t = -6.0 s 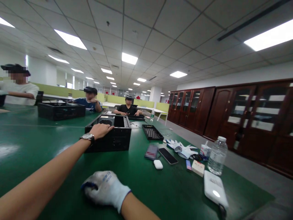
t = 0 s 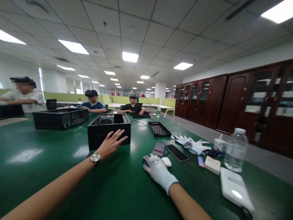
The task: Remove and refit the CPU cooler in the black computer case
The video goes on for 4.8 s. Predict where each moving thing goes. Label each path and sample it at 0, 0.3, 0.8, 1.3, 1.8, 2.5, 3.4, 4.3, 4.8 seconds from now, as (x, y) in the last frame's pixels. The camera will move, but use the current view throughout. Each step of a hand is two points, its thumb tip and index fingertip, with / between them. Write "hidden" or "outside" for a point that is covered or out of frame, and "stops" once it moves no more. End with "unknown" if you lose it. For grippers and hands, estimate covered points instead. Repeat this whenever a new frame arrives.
black open computer case: (109, 131) (109, 131) (109, 131) (109, 131) (109, 131) (109, 131) (110, 131) (87, 160) (42, 216)
round CPU cooler fan: (82, 166) (82, 166) (82, 166) (82, 166) (82, 166) (82, 166) (82, 166) (82, 166) (51, 203)
left hand: (118, 142)/(126, 137) (90, 165)/(103, 159) (79, 178)/(90, 170) (79, 179)/(91, 171) (77, 180)/(89, 176) (78, 181)/(89, 178) (110, 129)/(109, 126) unknown
right hand: (143, 166)/(143, 159) (143, 165)/(140, 159) (148, 170)/(141, 167) (146, 166)/(142, 163) (146, 166)/(142, 164) (149, 166)/(141, 163) (138, 170)/(134, 166) (147, 162)/(140, 159) (146, 163)/(140, 161)

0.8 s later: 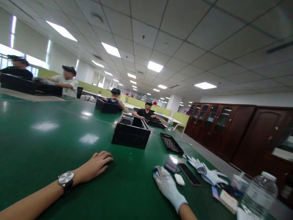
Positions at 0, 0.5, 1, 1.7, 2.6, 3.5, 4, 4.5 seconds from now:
black open computer case: (131, 132) (131, 132) (131, 132) (131, 132) (133, 132) (121, 153) (103, 185) (103, 185)
round CPU cooler fan: (113, 156) (113, 156) (113, 156) (113, 156) (113, 156) (113, 156) (92, 177) (88, 175)
left hand: (106, 165)/(114, 161) (106, 166)/(116, 162) (107, 166)/(116, 166) (107, 167)/(115, 168) (133, 130)/(132, 127) unknown
right hand: (160, 180)/(153, 174) (159, 176)/(156, 172) (159, 176)/(156, 173) (162, 177)/(154, 171) (151, 177)/(148, 172) (160, 172)/(154, 167) (159, 173)/(154, 169) (158, 173)/(154, 170)

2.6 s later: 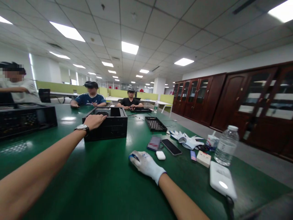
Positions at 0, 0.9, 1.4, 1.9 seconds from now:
black open computer case: (107, 123) (81, 151) (34, 202) (34, 202)
round CPU cooler fan: (77, 157) (77, 157) (45, 190) (39, 190)
right hand: (133, 162)/(129, 158) (142, 154)/(135, 152) (141, 156)/(136, 154) (139, 157)/(136, 154)

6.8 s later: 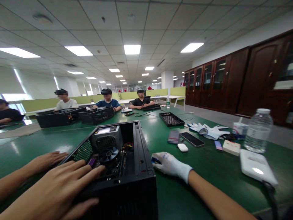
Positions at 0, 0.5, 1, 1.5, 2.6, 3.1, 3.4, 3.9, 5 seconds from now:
black open computer case: (110, 161) (119, 149) (125, 140) (126, 137) stops

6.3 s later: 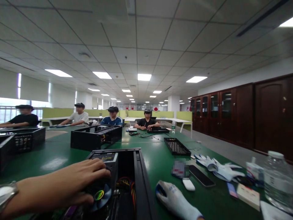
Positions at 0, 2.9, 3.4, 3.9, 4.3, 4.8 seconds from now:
black open computer case: (103, 189) (103, 189) (110, 184) (117, 180) (132, 146) (131, 145)
round CPU cooler fan: (98, 196) (104, 201) (102, 200) (102, 200) hidden hidden
left hand: (84, 198)/(109, 177) (81, 205)/(110, 205) unknown

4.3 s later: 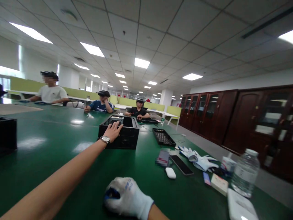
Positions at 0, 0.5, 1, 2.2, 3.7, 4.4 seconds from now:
left hand: (124, 133)/(128, 126) (100, 172)/(109, 170) (88, 192)/(104, 183) (86, 196)/(102, 190) (85, 198)/(101, 191) (85, 198)/(102, 190)
right hand: (107, 202)/(109, 194) (108, 191)/(112, 185) (99, 184)/(102, 180) (97, 193)/(99, 181) stops

